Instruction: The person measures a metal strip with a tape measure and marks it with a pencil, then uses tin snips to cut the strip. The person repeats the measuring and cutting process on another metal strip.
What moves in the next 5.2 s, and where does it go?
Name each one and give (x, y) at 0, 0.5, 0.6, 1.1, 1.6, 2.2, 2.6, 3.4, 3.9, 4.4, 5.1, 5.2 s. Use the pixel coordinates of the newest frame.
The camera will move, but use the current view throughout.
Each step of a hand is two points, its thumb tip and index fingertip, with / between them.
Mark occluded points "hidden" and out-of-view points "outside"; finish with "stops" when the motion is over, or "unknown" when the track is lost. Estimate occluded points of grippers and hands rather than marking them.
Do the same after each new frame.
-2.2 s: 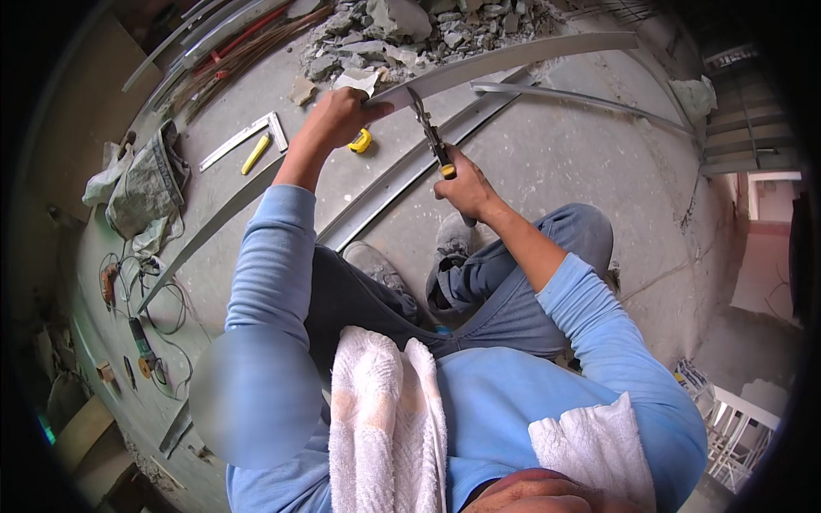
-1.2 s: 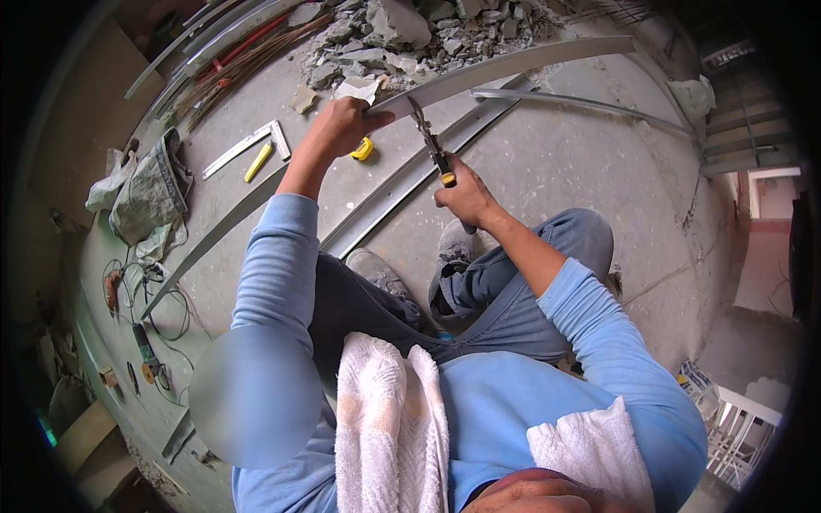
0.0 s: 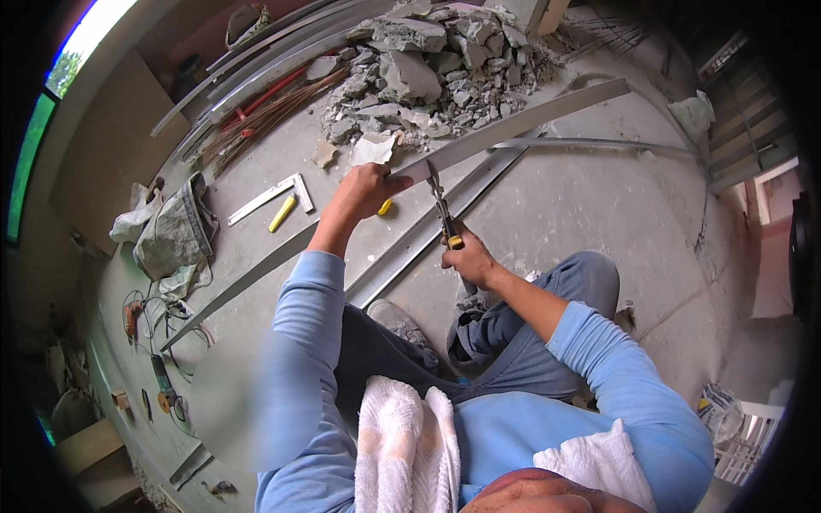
left hand: (411, 181)/(385, 188) (411, 179)/(384, 182) (409, 176)/(385, 178) (410, 175)/(387, 177) (410, 174)/(387, 173) (414, 162)/(403, 161) (414, 163)/(397, 167) stops
right hand: (444, 258)/(446, 240) (452, 250)/(453, 217) (454, 250)/(454, 218) (453, 247)/(455, 217) stops

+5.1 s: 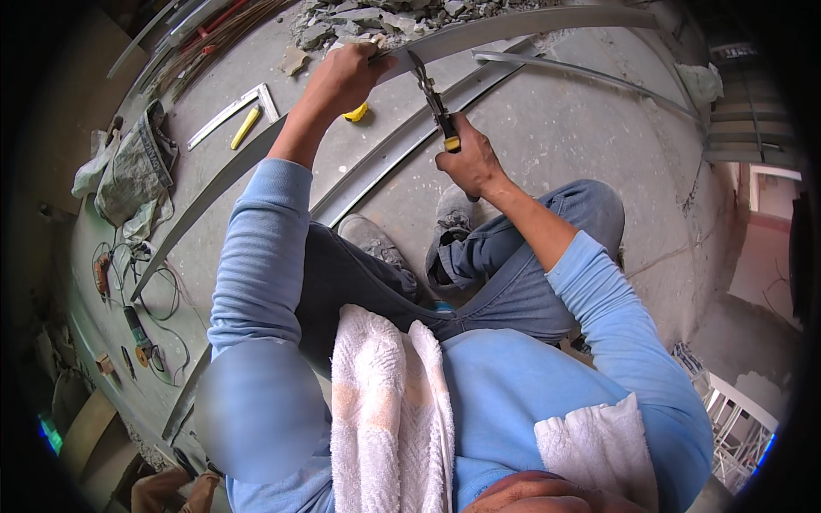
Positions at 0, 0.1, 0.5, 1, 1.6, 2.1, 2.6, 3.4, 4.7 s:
left hand: (393, 59)/(376, 65) (393, 59)/(376, 65) (391, 60)/(377, 65) (392, 61)/(378, 67) (393, 60)/(375, 67) (381, 70)/(364, 73) (394, 65)/(368, 73) (381, 58)/(354, 66) (394, 66)/(377, 61)
right hand: (442, 152)/(450, 130) (442, 152)/(449, 130) (441, 153)/(447, 130) (440, 153)/(447, 131) (439, 155)/(449, 132) (439, 152)/(445, 127) (435, 158)/(441, 122) (426, 164)/(434, 120) (439, 159)/(445, 126)

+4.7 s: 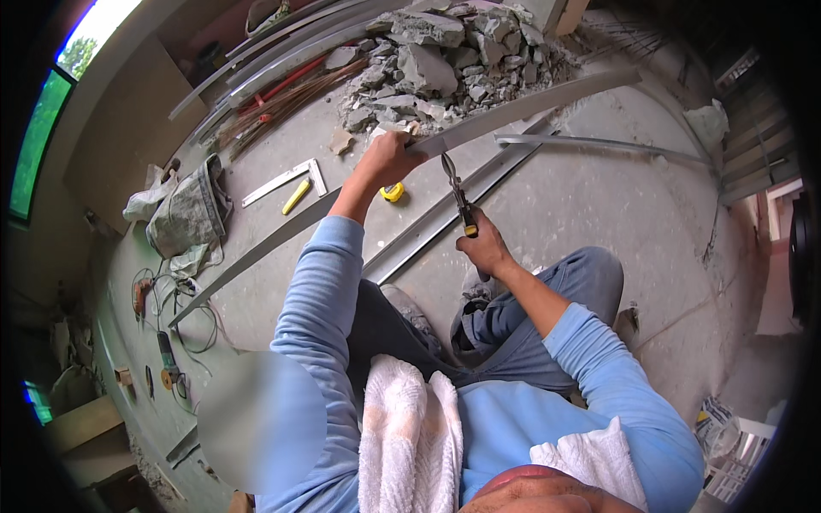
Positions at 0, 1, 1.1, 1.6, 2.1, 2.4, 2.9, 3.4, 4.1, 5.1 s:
yellow and black tin snips: (462, 204) (461, 207) (461, 202) (460, 203) (447, 204) stops

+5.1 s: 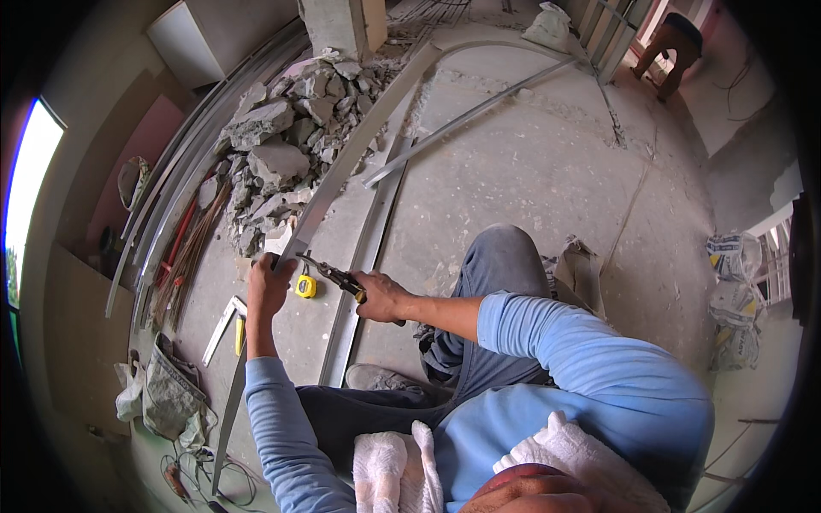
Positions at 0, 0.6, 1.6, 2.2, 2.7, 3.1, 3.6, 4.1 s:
long metal angle strip: (293, 250) (290, 251) (289, 257) (281, 261) (270, 268) (269, 272) (261, 273) (240, 273)
yellow and black tin snips: (340, 278) (340, 279) (346, 277) (351, 271) (345, 270) (335, 263) (346, 213) (374, 223)
left hand: (292, 262)/(282, 270) (293, 262)/(282, 267) (296, 262)/(284, 266) (299, 257)/(287, 262) (272, 265)/(268, 259) (261, 269)/(256, 274) (248, 273)/(239, 289) (240, 268)/(236, 279)
right hand: (362, 308)/(352, 274) (361, 306)/(353, 277) (363, 305)/(353, 272) (366, 300)/(357, 271) (364, 303)/(353, 275) (355, 305)/(346, 280) (346, 257)/(349, 242) (360, 209)/(366, 213)

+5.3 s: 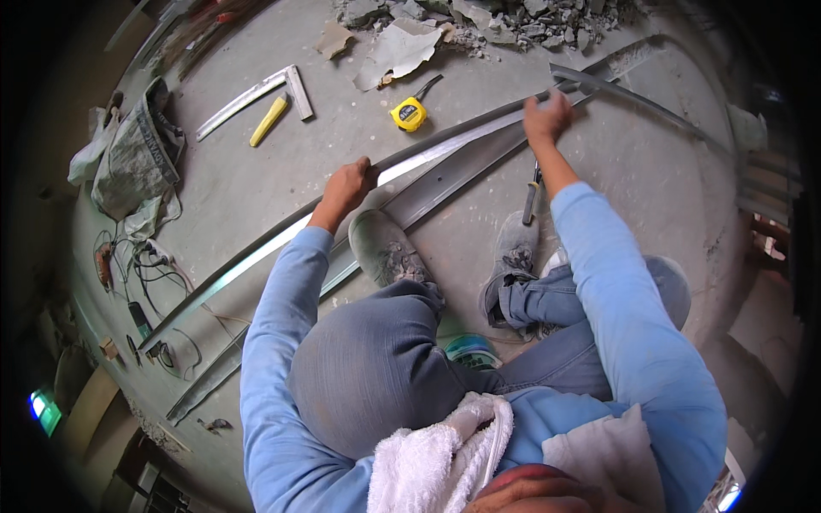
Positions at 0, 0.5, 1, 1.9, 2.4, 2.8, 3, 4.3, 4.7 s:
long metal angle strip: (404, 159) (400, 163) (401, 153) (401, 153) (332, 205) (276, 235) (280, 192) (507, 160) (507, 160)
yellow tape measure: (409, 114) (406, 118) (409, 117) (313, 143) (293, 194) (314, 174) (335, 132) (375, 148) (387, 171)
orange pencil: hidden hidden (388, 83) (392, 81) (421, 90) (468, 125) (518, 121) (405, 120) (405, 137)
left hand: (375, 170)/(364, 171) (387, 182)/(367, 181) (401, 149)/(384, 140) (304, 154)/(324, 137) (303, 204)/(281, 196) (330, 184)/(297, 170) (350, 152)/(311, 129) (378, 147)/(378, 121) (407, 183)/(392, 159)
right hand: (529, 98)/(547, 90) (409, 103)/(407, 95) (428, 84)/(416, 70) (418, 80)/(412, 73) (435, 100)/(433, 96) (473, 132)/(482, 126) (517, 123)/(528, 122) (388, 136)/(381, 137) (394, 156)/(393, 164)

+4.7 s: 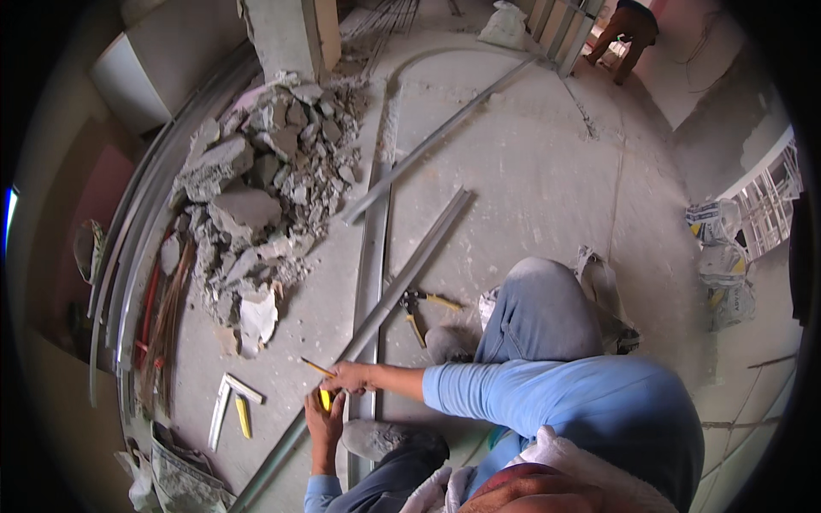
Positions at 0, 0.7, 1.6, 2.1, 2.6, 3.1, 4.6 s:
long metal angle strip: (363, 336) (363, 336) (363, 336) (363, 336) (363, 336) (363, 336) (320, 380)
yellow tape measure: (325, 399) (335, 404) (339, 410) (341, 409) (340, 403) (315, 417) (323, 401)
orange pencil: (318, 368) (328, 375) (329, 380) (330, 378) (340, 361) (393, 292) (391, 286)
left hand: (341, 395)/(321, 389) (351, 401)/(334, 397) (355, 406)/(340, 406) (354, 406)/(341, 405) (349, 402)/(336, 403) (322, 412)/(313, 413) (326, 396)/(322, 398)
right hand: (320, 388)/(326, 390) (331, 398)/(336, 395) (336, 403)/(341, 398) (339, 403)/(343, 399) (341, 381)/(347, 375) (377, 311)/(384, 309) (376, 293)/(382, 305)

